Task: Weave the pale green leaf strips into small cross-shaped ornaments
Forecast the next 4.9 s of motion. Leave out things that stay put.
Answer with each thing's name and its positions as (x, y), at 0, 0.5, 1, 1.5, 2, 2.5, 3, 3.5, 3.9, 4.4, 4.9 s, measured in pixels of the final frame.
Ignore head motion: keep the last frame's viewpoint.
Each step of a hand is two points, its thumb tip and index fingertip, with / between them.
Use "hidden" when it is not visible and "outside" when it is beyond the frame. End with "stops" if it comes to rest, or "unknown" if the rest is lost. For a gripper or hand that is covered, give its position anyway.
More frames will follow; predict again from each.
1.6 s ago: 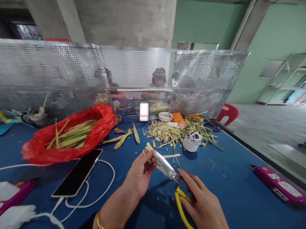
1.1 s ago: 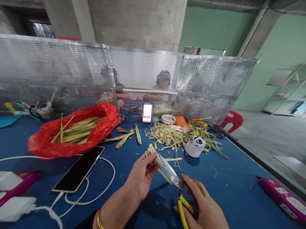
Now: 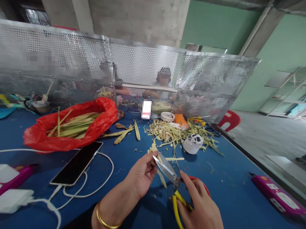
scissors with red and yellow handles: (176, 183) (177, 182) (178, 183) (194, 181) (191, 172) (191, 179) stops
woven pale green leaf strips: (154, 153) (155, 152) (155, 153) (153, 152) (156, 153) (159, 156) (163, 160) stops
left hand: (155, 152)/(155, 154) (157, 154)/(156, 154) (156, 154)/(156, 155) (154, 151)/(153, 151) (162, 153)/(159, 155) (165, 157)/(159, 159) (171, 164)/(165, 164) (167, 159)/(166, 158) stops
right hand: (180, 194)/(181, 171) (180, 193)/(182, 170) (182, 193)/(182, 172) (193, 194)/(195, 173) (195, 176)/(194, 166) (197, 178)/(190, 170) (171, 166)/(161, 163) (178, 157)/(174, 160) (184, 151)/(181, 154) (172, 158)/(167, 157) (171, 162)/(169, 167)

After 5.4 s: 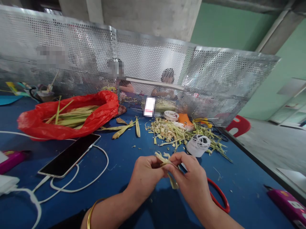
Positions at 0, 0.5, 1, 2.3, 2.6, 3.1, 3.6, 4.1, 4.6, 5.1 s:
woven pale green leaf strips: (164, 161) (162, 157) (164, 158) (177, 187) (175, 181) (173, 175) (163, 164) (157, 154) (158, 152) (155, 151)
left hand: (172, 170)/(172, 167) (167, 160)/(167, 159) (169, 163)/(169, 161) (186, 204)/(183, 205) (184, 197)/(183, 191) (182, 177)/(180, 189) (172, 160)/(171, 168) (165, 150)/(165, 155) (167, 154)/(166, 152) (166, 150)/(164, 148)
right hand: (168, 163)/(171, 163) (172, 161)/(168, 161) (168, 164)/(170, 161) (173, 150)/(177, 159) (180, 146)/(180, 151) (178, 148)/(177, 150) (173, 156)/(171, 162) (168, 161)/(170, 168) (168, 160)/(172, 172) (175, 159)/(171, 152)

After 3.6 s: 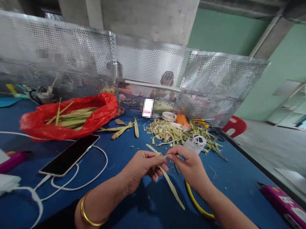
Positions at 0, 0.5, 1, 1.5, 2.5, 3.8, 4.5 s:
woven pale green leaf strips: (160, 162) (154, 153) (155, 151) (153, 150) (155, 153) stops
left hand: (168, 157)/(167, 166) (162, 148)/(162, 154) (164, 153)/(163, 151) (162, 149)/(161, 147) (165, 153)/(164, 152) (163, 153)/(165, 151) (162, 153)/(162, 151)
right hand: (169, 154)/(168, 160) (164, 159)/(167, 166) (164, 158)/(169, 169) (171, 157)/(168, 151) (151, 176)/(149, 180) (154, 172)/(154, 181) (153, 177)/(152, 187)

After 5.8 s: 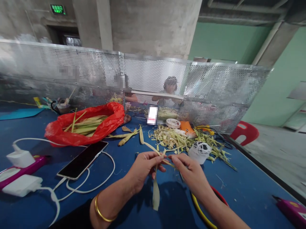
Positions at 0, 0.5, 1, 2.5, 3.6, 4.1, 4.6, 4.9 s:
woven pale green leaf strips: (160, 158) (166, 167) (168, 168) (161, 159) (165, 165) (166, 165) (163, 158) (162, 159)
left hand: (167, 156)/(168, 160) (173, 166)/(174, 173) (174, 166)/(175, 173) (161, 151)/(167, 158) (174, 165)/(173, 175) (173, 164)/(174, 173) (168, 160)/(170, 159) (167, 161)/(168, 159)
right hand: (172, 158)/(168, 160) (171, 159)/(173, 165) (173, 158)/(176, 165) (171, 160)/(171, 160) (173, 160)/(170, 158) (176, 162)/(172, 159) (161, 171)/(160, 179) (163, 173)/(164, 184)

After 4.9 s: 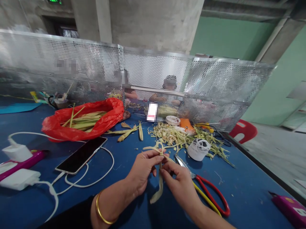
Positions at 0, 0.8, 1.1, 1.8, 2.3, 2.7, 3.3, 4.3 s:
woven pale green leaf strips: (161, 155) (160, 154) (160, 154) (160, 154) (163, 158) (164, 161) stops
left hand: (167, 156)/(167, 155) (166, 154)/(164, 152) (165, 153)/(164, 155) (163, 150)/(163, 155) (166, 155)/(166, 162) (170, 160)/(168, 166) (170, 160)/(168, 165) (171, 161)/(170, 167)
right hand: (162, 169)/(163, 179) (167, 159)/(169, 156) (168, 160)/(167, 165) (167, 162)/(167, 168) (173, 155)/(169, 155) (177, 156)/(173, 160) (175, 156)/(173, 159) (175, 156)/(173, 157)

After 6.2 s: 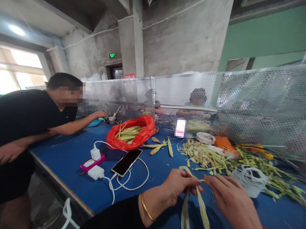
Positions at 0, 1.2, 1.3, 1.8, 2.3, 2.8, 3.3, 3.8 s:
woven pale green leaf strips: (194, 181) (189, 171) (189, 171) (198, 178) (199, 180) (196, 181) (195, 176) (194, 178)
left hand: (204, 180)/(201, 186) (192, 170)/(192, 170) (192, 170)/(191, 170) (203, 180)/(200, 179) (204, 181)/(204, 182) (204, 180)/(203, 186) (196, 170)/(200, 177) (201, 177)/(199, 181)
right hand: (211, 182)/(204, 180) (197, 187)/(200, 199) (197, 190)/(199, 202) (213, 172)/(207, 169) (201, 182)/(199, 184) (203, 182)/(200, 186) (209, 174)/(202, 174) (205, 178)/(207, 187)

